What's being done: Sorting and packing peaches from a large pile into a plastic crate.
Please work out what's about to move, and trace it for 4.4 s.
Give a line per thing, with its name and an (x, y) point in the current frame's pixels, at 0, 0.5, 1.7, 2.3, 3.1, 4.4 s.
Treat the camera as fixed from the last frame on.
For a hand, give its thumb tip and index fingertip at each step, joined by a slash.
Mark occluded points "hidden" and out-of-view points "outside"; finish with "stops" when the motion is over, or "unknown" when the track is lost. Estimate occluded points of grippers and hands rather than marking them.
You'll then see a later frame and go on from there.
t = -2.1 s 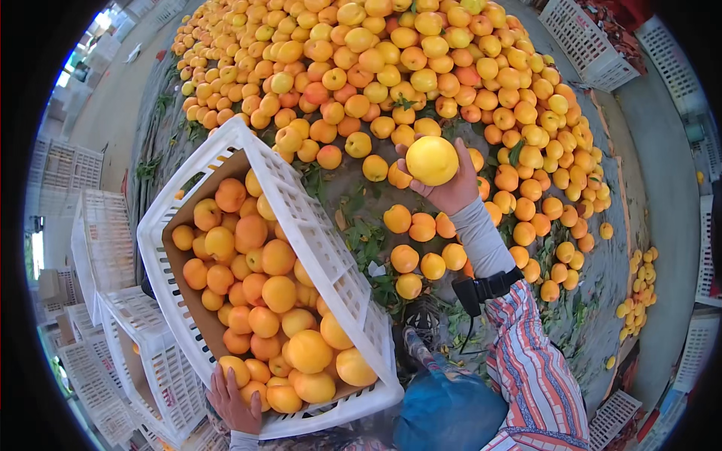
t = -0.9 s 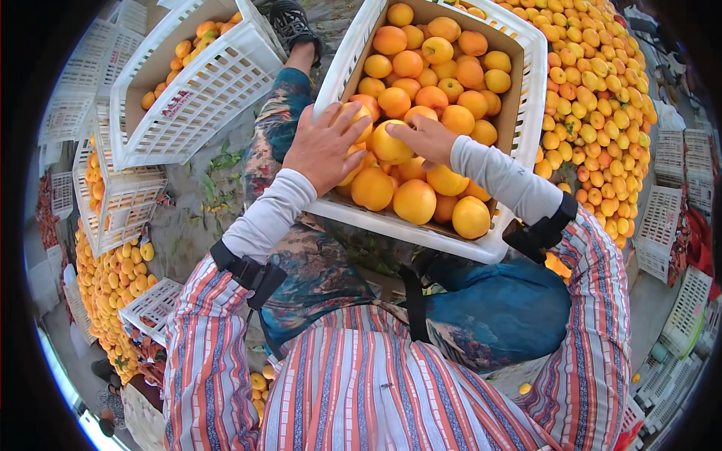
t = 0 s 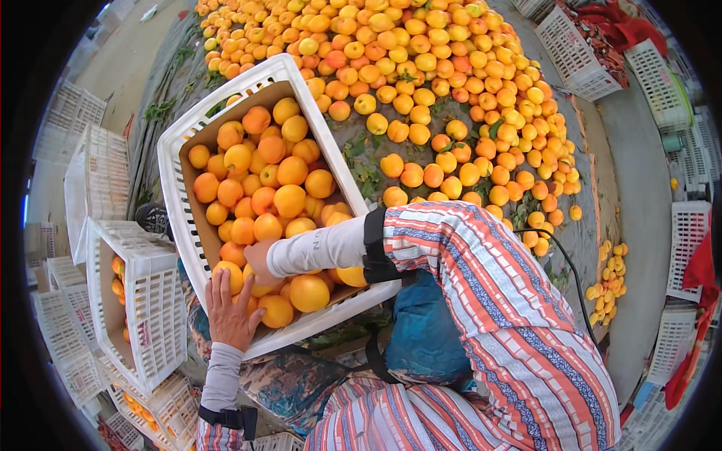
yellow peach: (397, 131) (389, 133) (393, 120) (276, 222) (271, 248) (269, 255)
left hand: (263, 310)/(248, 276) (255, 320)/(237, 293) (262, 317)/(245, 290) (265, 303)/(252, 272) (257, 310)/(244, 280) (257, 322)/(243, 297)
right hand: (259, 281)/(259, 260) (386, 116)/(386, 118) (417, 96)/(380, 104) (276, 252)/(255, 217) (277, 251)/(264, 223) (298, 101)/(292, 90)

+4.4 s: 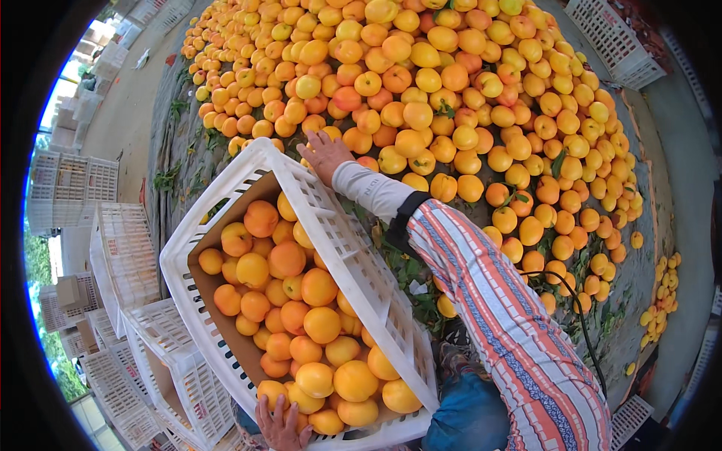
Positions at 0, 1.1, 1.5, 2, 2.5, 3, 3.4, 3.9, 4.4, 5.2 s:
golden peach: hidden hidden hidden hidden (565, 169) (545, 165) (544, 164) (508, 195) (268, 334) (279, 340)
right hand: (317, 161)/(307, 147) (413, 187)/(418, 171) (481, 101)/(492, 93) (487, 117)/(498, 106) (567, 177)/(587, 169) (553, 188)/(568, 179) (536, 174)/(561, 161) (519, 197)/(504, 166) (263, 353)/(259, 312) (279, 360)/(267, 322)

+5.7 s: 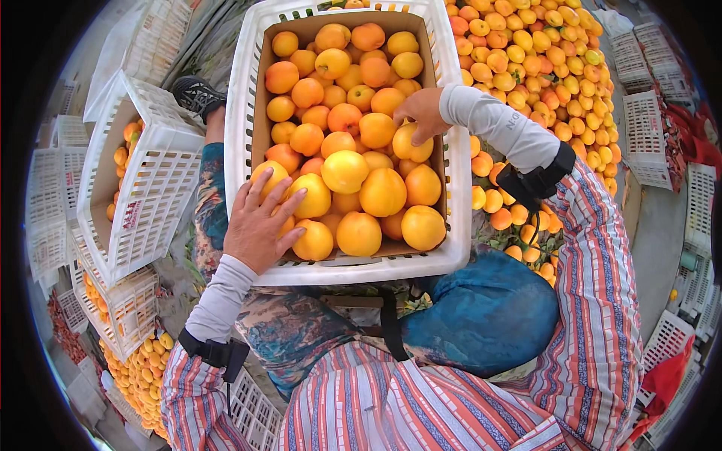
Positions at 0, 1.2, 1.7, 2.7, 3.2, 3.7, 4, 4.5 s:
orange peach: hidden hidden (537, 252) (566, 186) (449, 119) (375, 141) stops
left hand: (297, 230)/(300, 192) (283, 228)/(286, 192) (279, 226)/(272, 191) (280, 228)/(275, 194) (294, 228)/(298, 191) (298, 228)/(300, 191) unknown
right hand: (415, 150)/(398, 125) (476, 158)/(482, 147) (522, 225)/(524, 226) (576, 188)/(556, 173) (449, 122)/(443, 93) (388, 136)/(382, 112) (389, 156)/(376, 117) (380, 147)/(391, 123)

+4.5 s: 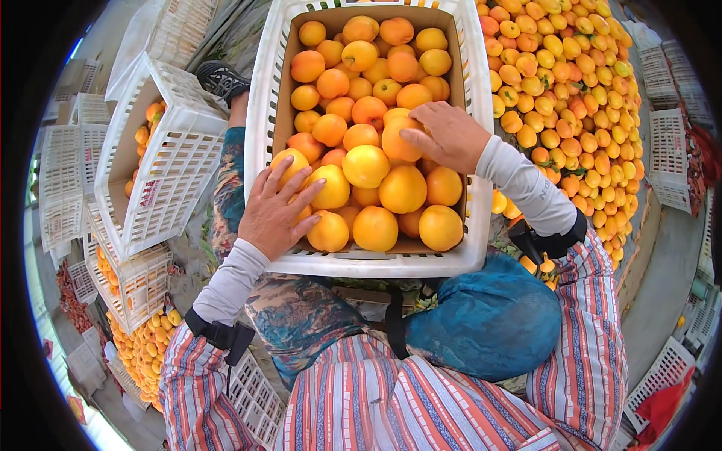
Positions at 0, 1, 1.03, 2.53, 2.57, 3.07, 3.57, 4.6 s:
orange peach: (403, 139) (409, 138) (409, 138) (409, 138) (409, 138) (405, 137) (397, 140) (435, 79)
orange peach: hidden hidden hidden (581, 200) (580, 200) (542, 186) (515, 209) (515, 210)
left hand: (314, 216)/(321, 180) (301, 211)/(297, 176) (300, 211)/(296, 176) (292, 171)/(295, 145) (298, 169)/(303, 143) (401, 134)/(399, 110) (405, 161)/(406, 115) (434, 158)/(436, 123)
right hand: (406, 142)/(418, 119) (508, 239)/(509, 237) (512, 239)/(514, 237) (600, 202)/(577, 186) (599, 200)/(575, 186) (563, 175)/(528, 173) (532, 213)/(503, 200) (529, 213)/(507, 201)

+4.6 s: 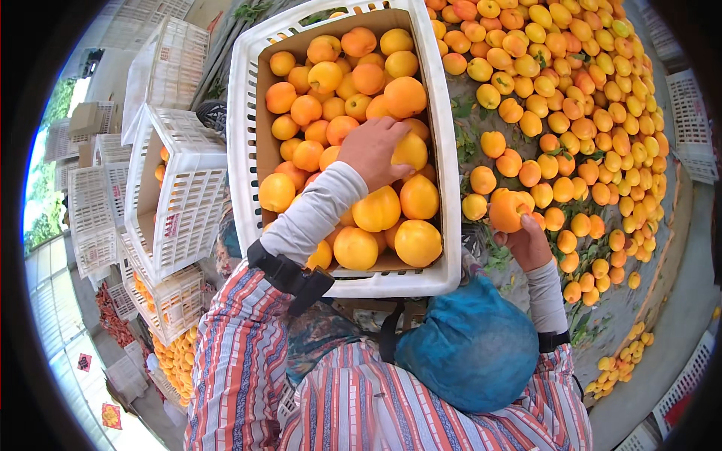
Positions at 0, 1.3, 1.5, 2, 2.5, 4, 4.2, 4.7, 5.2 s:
golden peach: (408, 152) (338, 147) (368, 161) (363, 160) (368, 158) stops
orange peach: (405, 97) (405, 97) (405, 97) (405, 97) (384, 79) (401, 104) stops
orange peach: (510, 211) (411, 150) stops
left hand: (409, 167)/(405, 130) (348, 149)/(335, 119) (369, 170)/(374, 132) (372, 178)/(365, 132) (373, 169)/(366, 133) (398, 112)/(392, 83) (397, 116)/(392, 87) (382, 69)/(372, 71) (405, 98)/(388, 87)
right hand: (527, 213)/(505, 201) (414, 140)/(422, 132) (416, 141)/(423, 133) (414, 147)/(417, 132) (414, 82)/(401, 79) (484, 254)/(489, 245) (481, 253)/(485, 245) (495, 234)/(499, 226) (485, 242)/(487, 234)

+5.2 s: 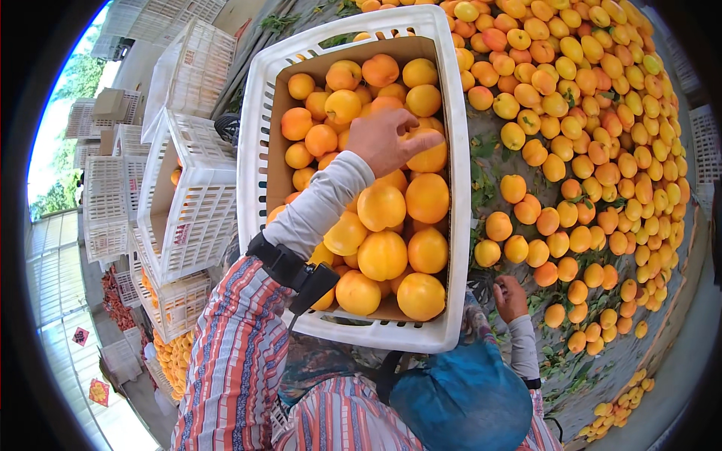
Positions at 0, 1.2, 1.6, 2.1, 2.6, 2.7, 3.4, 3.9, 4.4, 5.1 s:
yellow peach: (571, 188) (565, 205) (586, 207) (377, 188) (389, 150) (382, 149) (427, 105) (408, 102) (394, 98) (422, 105)
golden peach: (566, 213) (566, 213) (566, 213) (566, 213) (566, 213) (566, 213) (566, 213) (566, 213) (581, 231) (536, 140)
left hand: (429, 138)/(412, 123) (359, 138)/(365, 120) (404, 163)/(414, 138) (388, 185)/(380, 156) (388, 150)/(385, 131) (392, 156)/(382, 133) (417, 97)/(415, 95) (402, 88)/(402, 90) (368, 90)/(378, 84) (390, 61)/(401, 84)
right hand: (496, 287)/(499, 280) (556, 199)/(570, 202) (588, 222)/(573, 191) (487, 273)/(524, 213) (513, 257)/(526, 230) (504, 254)/(514, 230) (497, 265)/(508, 245) (481, 270)/(494, 253) (564, 227)/(586, 234) (557, 157)/(540, 105)

